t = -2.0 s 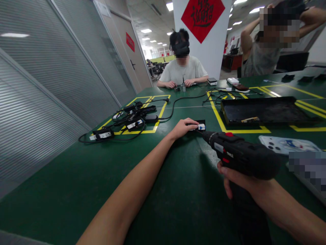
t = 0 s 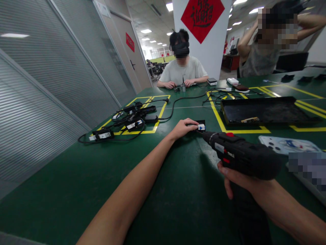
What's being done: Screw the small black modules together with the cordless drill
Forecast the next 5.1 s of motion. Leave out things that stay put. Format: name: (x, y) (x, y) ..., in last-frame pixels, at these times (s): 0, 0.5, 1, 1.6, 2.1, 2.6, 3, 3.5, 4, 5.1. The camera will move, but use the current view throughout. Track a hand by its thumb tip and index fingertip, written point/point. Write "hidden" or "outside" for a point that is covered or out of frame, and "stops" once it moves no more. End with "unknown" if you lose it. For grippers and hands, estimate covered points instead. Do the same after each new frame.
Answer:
right hand: (218, 168)/(219, 163) (219, 168)/(217, 163) (218, 167)/(217, 145) (219, 166)/(219, 145) (219, 165)/(216, 147) (218, 167)/(212, 150) (219, 168)/(217, 148) (217, 167)/(218, 145) (218, 167)/(218, 145) (220, 166)/(217, 160)

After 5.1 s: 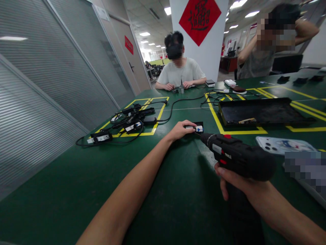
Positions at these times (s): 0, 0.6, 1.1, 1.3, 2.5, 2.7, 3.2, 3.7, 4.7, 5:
right hand: (217, 167)/(214, 162) (215, 168)/(215, 166) (215, 168)/(214, 154) (215, 167)/(214, 159) (216, 167)/(214, 149) (216, 167)/(215, 147) (217, 167)/(213, 153) (216, 167)/(211, 159) (216, 166)/(213, 155) (216, 166)/(212, 154)

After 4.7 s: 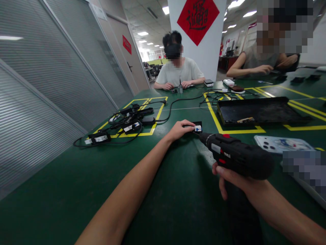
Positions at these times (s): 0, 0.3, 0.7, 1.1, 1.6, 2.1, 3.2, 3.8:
black and red cordless drill: (237, 169) (237, 169) (238, 169) (238, 169) (239, 169) (236, 171) (221, 186) (220, 186)
left hand: (194, 128)/(196, 126) (194, 130)/(196, 126) (194, 130)/(196, 126) (194, 130)/(196, 127) (194, 131)/(196, 126) (194, 131)/(195, 126) (193, 132)/(195, 126) (193, 135)/(195, 126)
right hand: (215, 166)/(212, 155) (215, 166)/(211, 154) (216, 166)/(212, 156) (215, 166)/(212, 160) (215, 166)/(212, 160) (213, 168)/(212, 165) (202, 159)/(213, 132) (197, 131)/(195, 126)

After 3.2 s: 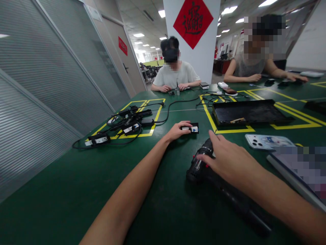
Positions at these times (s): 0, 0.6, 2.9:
left hand: (191, 132)/(193, 127) (190, 135)/(192, 126) (169, 128)/(168, 127)
right hand: (199, 155)/(208, 132) (195, 131)/(193, 126) unknown

